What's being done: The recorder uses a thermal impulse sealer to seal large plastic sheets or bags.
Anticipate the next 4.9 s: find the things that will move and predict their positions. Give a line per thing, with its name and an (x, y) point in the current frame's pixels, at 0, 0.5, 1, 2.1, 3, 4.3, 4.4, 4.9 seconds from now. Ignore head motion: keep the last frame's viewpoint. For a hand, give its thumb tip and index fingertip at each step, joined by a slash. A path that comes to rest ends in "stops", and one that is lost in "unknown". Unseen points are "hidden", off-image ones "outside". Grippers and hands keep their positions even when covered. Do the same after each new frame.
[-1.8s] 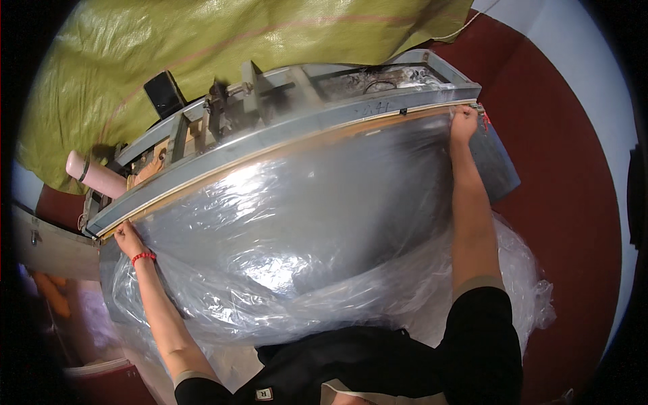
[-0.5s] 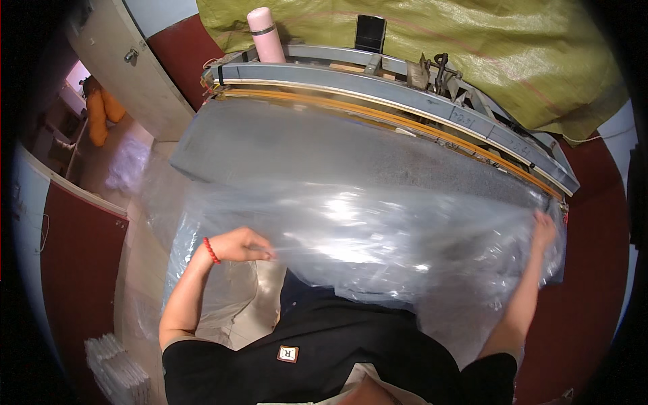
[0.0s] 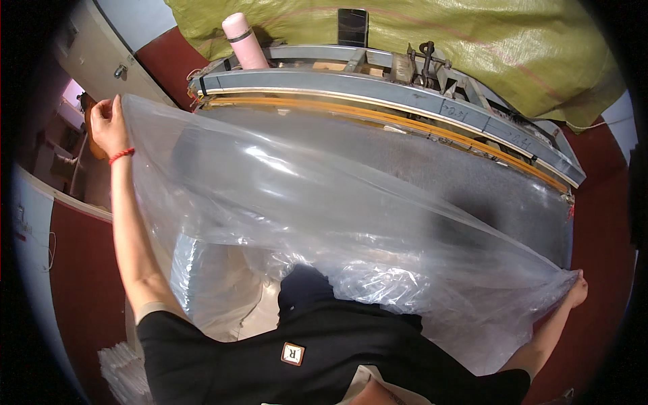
large clear plastic sheet: (324, 218) (370, 228) (417, 262) (362, 255) (355, 237) (404, 199) stops
left hand: (122, 104)/(121, 107) (202, 133)/(192, 125) (443, 220)/(449, 209) (151, 210)/(158, 207) (245, 179)/(242, 160) (218, 103)/(217, 110) (220, 100)/(220, 106) (213, 103)/(217, 106)
right hand: (581, 269)/(579, 278) (571, 251)/(573, 256) (571, 248)/(571, 255) (571, 244)/(572, 249) (573, 243)/(573, 249) (566, 190)/(564, 195) (566, 189)/(564, 193) (568, 189)/(569, 192)

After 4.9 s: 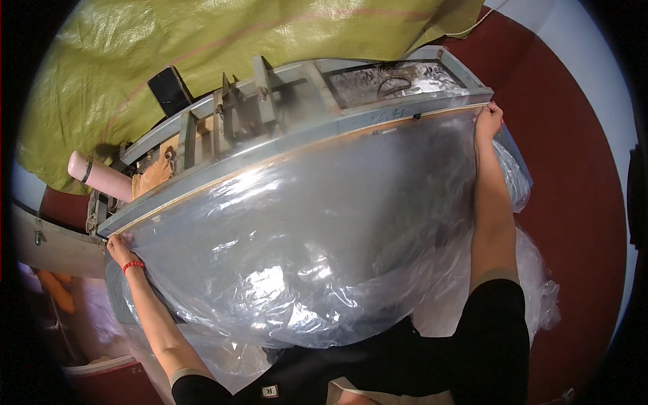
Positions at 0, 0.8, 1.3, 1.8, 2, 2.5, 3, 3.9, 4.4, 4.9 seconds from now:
large clear plastic sheet: (309, 233) (257, 288) (269, 303) (293, 321) (277, 316) (331, 263) (346, 245) (318, 282) (296, 275) (299, 268)
left hand: (114, 232)/(118, 231) (133, 292)/(131, 290) (181, 345)/(182, 338) (131, 337)/(131, 333) (68, 280)/(64, 284) (116, 271)/(109, 267) (413, 316)/(424, 277) (155, 323)/(152, 293) (164, 279)/(152, 271) (175, 258)/(161, 243)
right hand: (486, 103)/(488, 104) (496, 97)/(499, 85) (209, 249)/(215, 243) (538, 168)/(541, 173) (544, 171)/(545, 177) (518, 158)/(522, 164) (517, 157)/(521, 162) (520, 158)/(525, 160) stops

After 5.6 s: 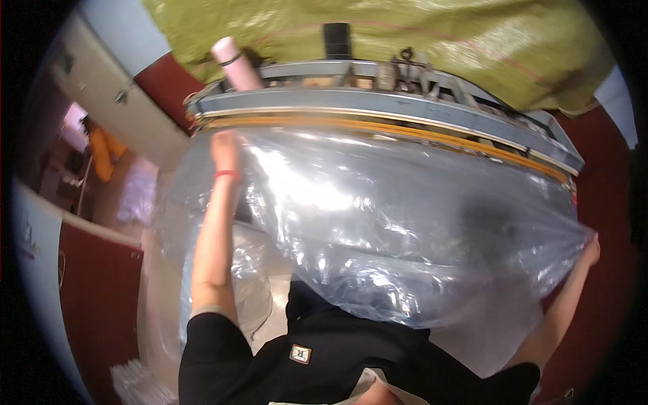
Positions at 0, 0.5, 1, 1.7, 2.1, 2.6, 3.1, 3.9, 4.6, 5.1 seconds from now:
large clear plastic sheet: (380, 223) (395, 204) (389, 209) (390, 223) (364, 240) (326, 237) (320, 238) (347, 231) (420, 257) (448, 259)
left hand: (233, 133)/(236, 141) (202, 126)/(202, 133) (194, 133)/(194, 137) (241, 146)/(246, 156) (306, 175)/(301, 176) (292, 182)/(281, 175) (281, 164)/(271, 161) (270, 259)/(273, 245) (399, 185)/(403, 182) (468, 344)/(469, 343)
right hand: (597, 234)/(592, 232) (559, 173)/(559, 178) (568, 176)/(568, 179) (589, 252)/(589, 257) (515, 156)/(517, 144) (308, 167)/(298, 161) (306, 161)/(302, 160) (558, 194)/(557, 193) (575, 230)/(575, 234) (572, 224)/(570, 228)

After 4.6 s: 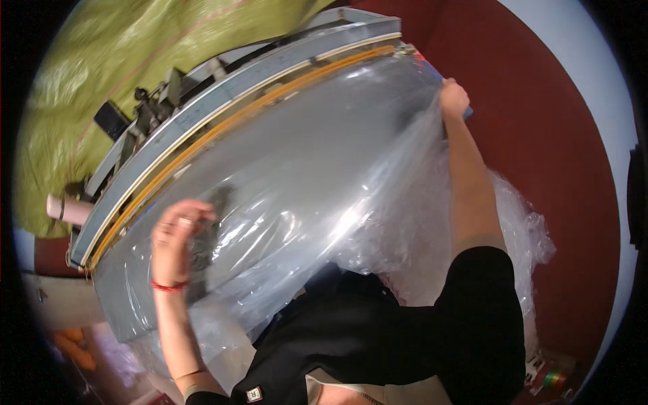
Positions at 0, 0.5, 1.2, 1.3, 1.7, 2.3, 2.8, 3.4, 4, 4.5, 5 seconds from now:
large clear plastic sheet: (314, 223) (317, 220) (283, 258) (269, 258) (226, 289) (231, 257) (242, 260) (248, 256) (239, 219) (238, 218) (222, 243)
left hand: (191, 220)/(202, 207) (394, 289)/(400, 283) (267, 319)/(275, 309) (164, 327)/(157, 317) (91, 378)/(81, 369) (142, 300)/(122, 275) (151, 282)/(139, 265) (138, 257)/(132, 254) (98, 263)/(103, 266) (94, 270)/(102, 274) (96, 290)/(94, 289)
right hand: (446, 81)/(449, 85) (438, 79)/(440, 84) (436, 76)/(438, 79) (440, 78)/(443, 82) (440, 77)/(444, 79) (443, 77)/(446, 79) (444, 76)/(447, 78) (495, 85)/(491, 81) (377, 48)/(377, 53) (389, 46)/(392, 48) (252, 61)/(258, 48)

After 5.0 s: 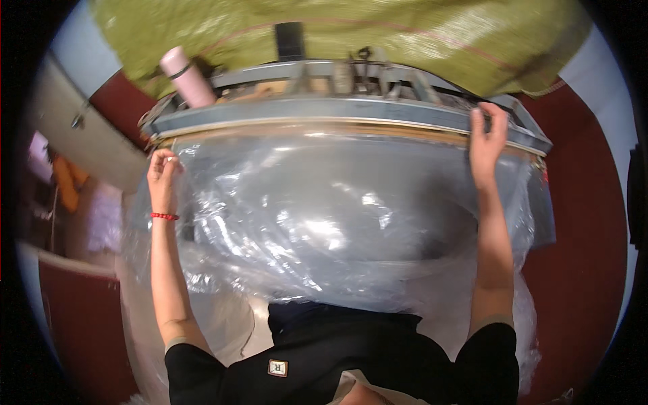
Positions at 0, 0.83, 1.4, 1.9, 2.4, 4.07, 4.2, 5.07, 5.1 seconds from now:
large clear plastic sheet: (339, 218) (359, 233) (342, 241) (348, 238) (380, 260) (367, 218) (366, 219) (370, 254) (372, 256)
left hand: (174, 159)/(173, 156) (192, 231)/(194, 222) (180, 186)/(183, 192) (243, 174)/(243, 166) (311, 210)/(312, 203) (220, 128)/(218, 133) (213, 129)/(209, 134) (285, 187)/(295, 189) (294, 196)/(306, 196)
right hand: (476, 112)/(484, 106) (534, 203)/(536, 208) (533, 205)/(535, 209) (533, 207)/(534, 212) (551, 244)/(550, 248) (517, 150)/(518, 156) (522, 150)/(521, 153) (509, 272)/(512, 277) (509, 267)/(512, 271)

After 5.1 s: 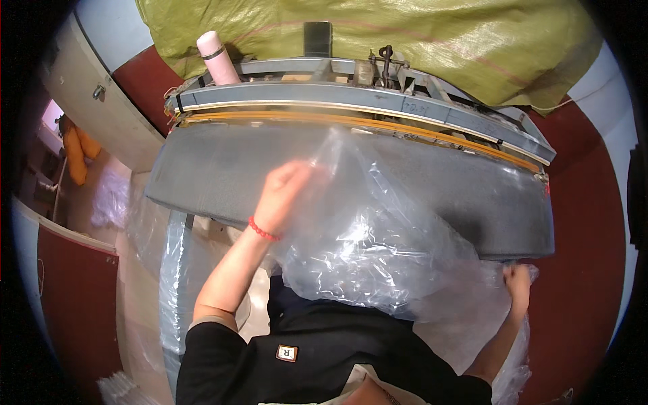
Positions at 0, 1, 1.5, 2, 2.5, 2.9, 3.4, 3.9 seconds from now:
large clear plastic sheet: (375, 243) (349, 240) (334, 209) (370, 220) (382, 236) (407, 236) (396, 232) (386, 241)
left hand: (308, 171)/(319, 174) (177, 245)/(181, 241) (203, 174)/(196, 158) (189, 135)/(178, 134) (450, 305)/(468, 282) (422, 274)/(427, 266) (451, 282)/(459, 275) (348, 307)/(352, 302)
right hand: (507, 269)/(510, 274) (544, 164)/(539, 164) (548, 208)/(548, 211) (553, 222)/(555, 227) (546, 211)/(546, 218) stops

